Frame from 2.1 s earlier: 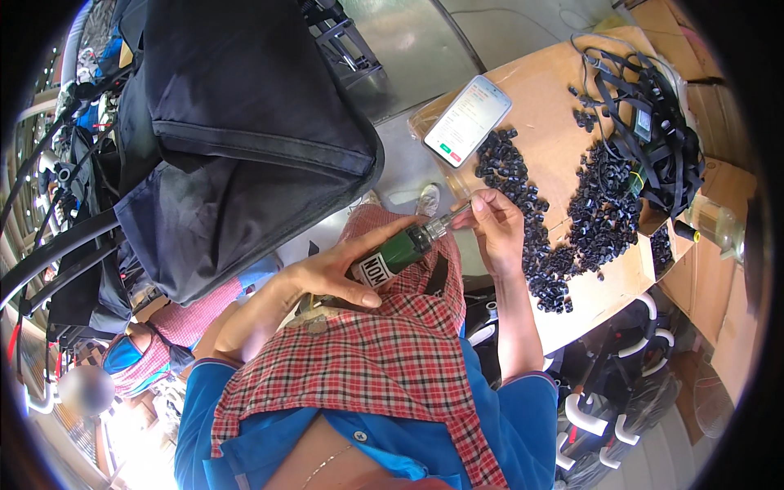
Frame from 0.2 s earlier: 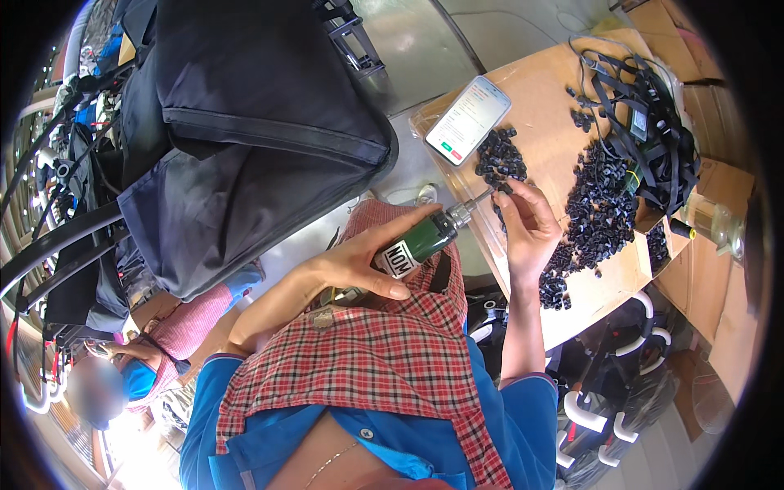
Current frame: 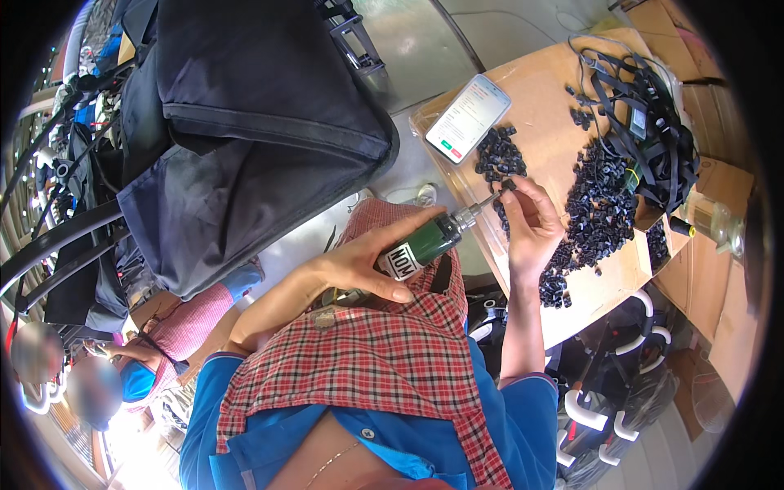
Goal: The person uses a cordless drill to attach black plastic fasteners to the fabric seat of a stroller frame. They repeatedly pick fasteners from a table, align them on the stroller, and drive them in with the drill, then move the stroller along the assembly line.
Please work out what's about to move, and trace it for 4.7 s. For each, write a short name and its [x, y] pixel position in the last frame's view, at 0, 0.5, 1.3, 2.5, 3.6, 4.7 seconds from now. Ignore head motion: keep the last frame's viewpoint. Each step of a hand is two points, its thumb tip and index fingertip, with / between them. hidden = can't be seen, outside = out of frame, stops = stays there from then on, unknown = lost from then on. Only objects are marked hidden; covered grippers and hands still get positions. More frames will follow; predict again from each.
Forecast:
green cordless drill: [416, 249] [411, 259] [139, 336] [88, 283] [44, 268] [380, 215]
black stroller with white handles: [245, 141] [245, 141] [247, 71] [55, 190] [59, 160] [264, 82]
small black plastic fastener: [507, 185] [523, 191] [98, 248] [33, 235] hidden hidden
left hand: [409, 303]/[438, 212] [395, 322]/[448, 214] [163, 397]/[147, 332] [108, 329]/[76, 237] [58, 315]/[29, 221] [387, 230]/[405, 191]
right hand: [504, 197]/[512, 178] [514, 219]/[531, 192] [180, 86]/[214, 18] unknown

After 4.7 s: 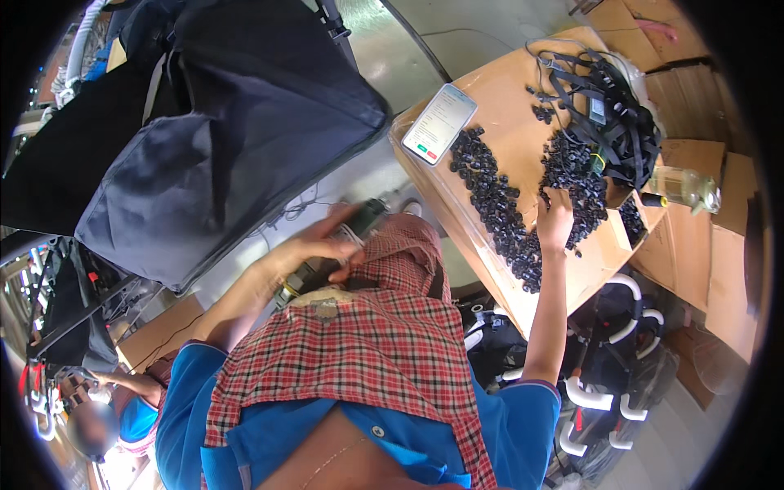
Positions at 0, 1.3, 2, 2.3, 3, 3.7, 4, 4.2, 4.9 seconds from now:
green cordless drill: [345, 236] [409, 234] [408, 233] [408, 234] [409, 236] [417, 235] [419, 235] [421, 235] [424, 225]
small black plastic fastener: hidden hidden hidden hidden hidden [565, 193] [535, 187] [524, 177] [506, 166]
left hand: [351, 249]/[367, 211] [414, 275]/[430, 209] [414, 278]/[427, 204] [411, 280]/[427, 204] [406, 282]/[429, 210] [413, 281]/[436, 209] [416, 280]/[439, 210] [418, 281]/[444, 206] [429, 267]/[445, 193]
right hand: [541, 197]/[546, 191] [486, 186]/[474, 188] [482, 187]/[471, 195] [482, 188]/[471, 197] [567, 177]/[571, 170] [562, 184]/[565, 188] [530, 183]/[536, 189] [523, 177]/[527, 177] [505, 175]/[508, 160]

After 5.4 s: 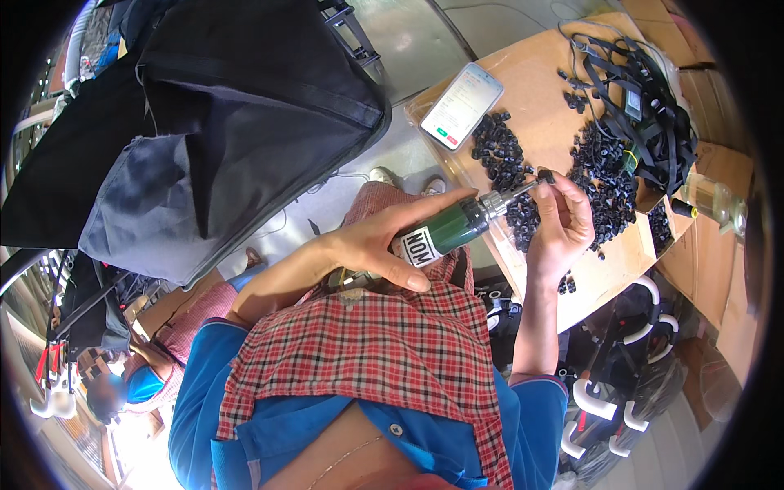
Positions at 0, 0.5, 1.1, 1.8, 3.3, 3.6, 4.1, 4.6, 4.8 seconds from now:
green cordless drill: [436, 235] [280, 321] [97, 308] [80, 234] [81, 247] [83, 246] [80, 234] [74, 219] [74, 218]
black stroller with white handles: [233, 122] [233, 122] [233, 122] [147, 66] [106, 118] [108, 117] [106, 118] [92, 134] [89, 142]
small black plastic fastener: [545, 176] [396, 359] [26, 258] [30, 198] [32, 212] [34, 210] [28, 201] [22, 189] [23, 186]
left hand: [429, 292]/[469, 192] [261, 374]/[330, 275] [127, 359]/[76, 254] [92, 264]/[64, 200] [92, 285]/[70, 207] [94, 283]/[71, 207] [93, 263]/[61, 201] [84, 254]/[60, 180] [85, 245]/[57, 184]
right hand: [540, 190]/[553, 174] [394, 346]/[368, 381] unknown

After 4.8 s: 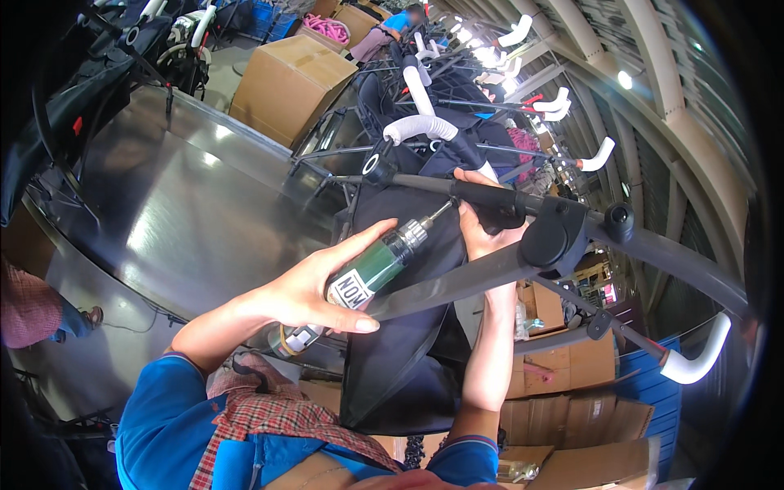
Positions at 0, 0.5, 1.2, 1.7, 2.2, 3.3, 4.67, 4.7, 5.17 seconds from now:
green cordless drill: [368, 273] [377, 275] [388, 274] [267, 339] [252, 421] [293, 347] [274, 329] [277, 326] [326, 299]
black stroller with white handles: [416, 276] [420, 277] [421, 279] [447, 311] [327, 260] [153, 107] stops
black stroller with white handles: hidden hidden hidden [461, 161] [461, 161] [452, 156] [465, 304] [441, 279] [446, 285]
left hand: [374, 326]/[389, 219] [385, 329]/[398, 226] [387, 314]/[409, 234] [269, 326]/[269, 292] [258, 397]/[260, 389] [314, 345]/[283, 337] [320, 301]/[304, 277] [328, 295]/[314, 272] [366, 275]/[356, 283]
right hand: [464, 198]/[466, 172] [468, 204]/[468, 173] [460, 198]/[465, 168] [526, 354]/[540, 313] [423, 286]/[395, 284] [469, 189]/[462, 189] [438, 379]/[444, 376] [457, 381]/[461, 378] [462, 319]/[446, 315]

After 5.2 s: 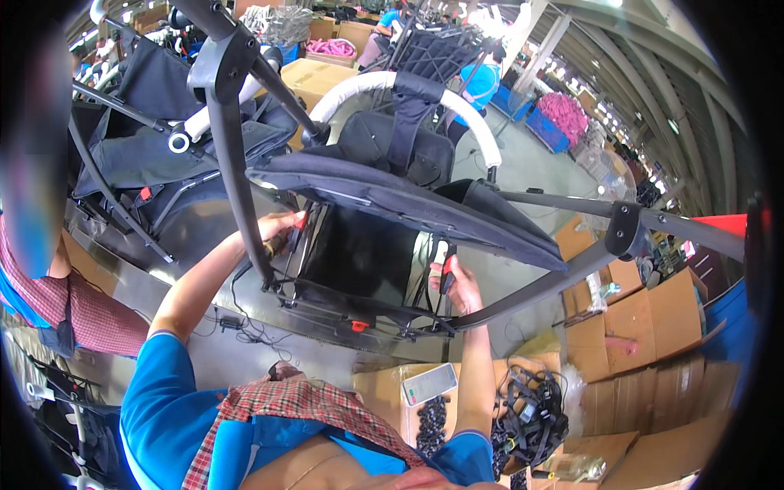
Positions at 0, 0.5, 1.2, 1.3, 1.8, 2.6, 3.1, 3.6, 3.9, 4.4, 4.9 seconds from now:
green cordless drill: [274, 243] [269, 243] [270, 248] [271, 253] [278, 259] [200, 365] [282, 396] [398, 418] [443, 437] [407, 416] [251, 365]
black stroller with white handles: [398, 208] [392, 200] [396, 199] [394, 196] [401, 209] [375, 294] [387, 310] stops
small black plastic fastener: hidden hidden hidden hidden hidden hidden hidden [494, 402] [516, 388] [502, 356] [377, 330]
left hand: [303, 213]/[308, 228] [306, 203]/[307, 220] [312, 206]/[306, 228] [312, 207]/[309, 227] [306, 239]/[308, 243] [253, 310]/[250, 325] [332, 371]/[319, 378] [407, 432]/[404, 410] [436, 462]/[458, 420] [402, 470]/[435, 364] [205, 397]/[313, 333]
right hand: [455, 256]/[440, 258] [445, 232]/[436, 237] [452, 238]/[443, 245] [452, 240]/[444, 248] [454, 254]/[447, 259] [413, 373]/[427, 345] [486, 428]/[491, 424] [493, 403]/[496, 403] [521, 389]/[519, 385] [511, 353]/[505, 349] [392, 323]/[388, 313]

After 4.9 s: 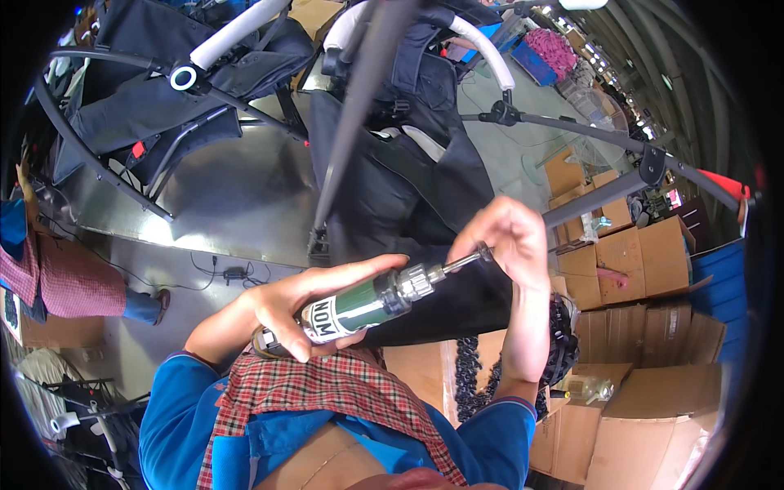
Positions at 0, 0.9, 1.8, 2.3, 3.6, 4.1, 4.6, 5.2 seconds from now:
green cordless drill: [343, 312] [228, 242] [256, 177] [281, 159] [277, 320] [384, 341] [472, 371] [411, 323]
black stroller with white handles: [404, 184] [399, 135] [355, 132] [370, 126] [425, 211] stops
small black plastic fastener: [484, 252] [331, 136] [348, 40] [392, 14] hidden hidden hidden hidden
small black plastic fastener: hidden hidden hidden hidden hidden hidden [547, 294] [513, 231]
left hand: [301, 368]/[398, 263] [178, 290]/[273, 183] [225, 244]/[304, 115] [258, 246]/[334, 93] [297, 294]/[300, 303] [402, 343]/[393, 326] [484, 401]/[480, 335] [411, 390]/[437, 257]
right hand: [497, 244]/[479, 235] [517, 32]/[523, 24] [390, 14]/outside [451, 36]/outside [583, 234]/[582, 223] [474, 319]/[477, 317] [554, 293]/[551, 289] [524, 223]/[517, 224]

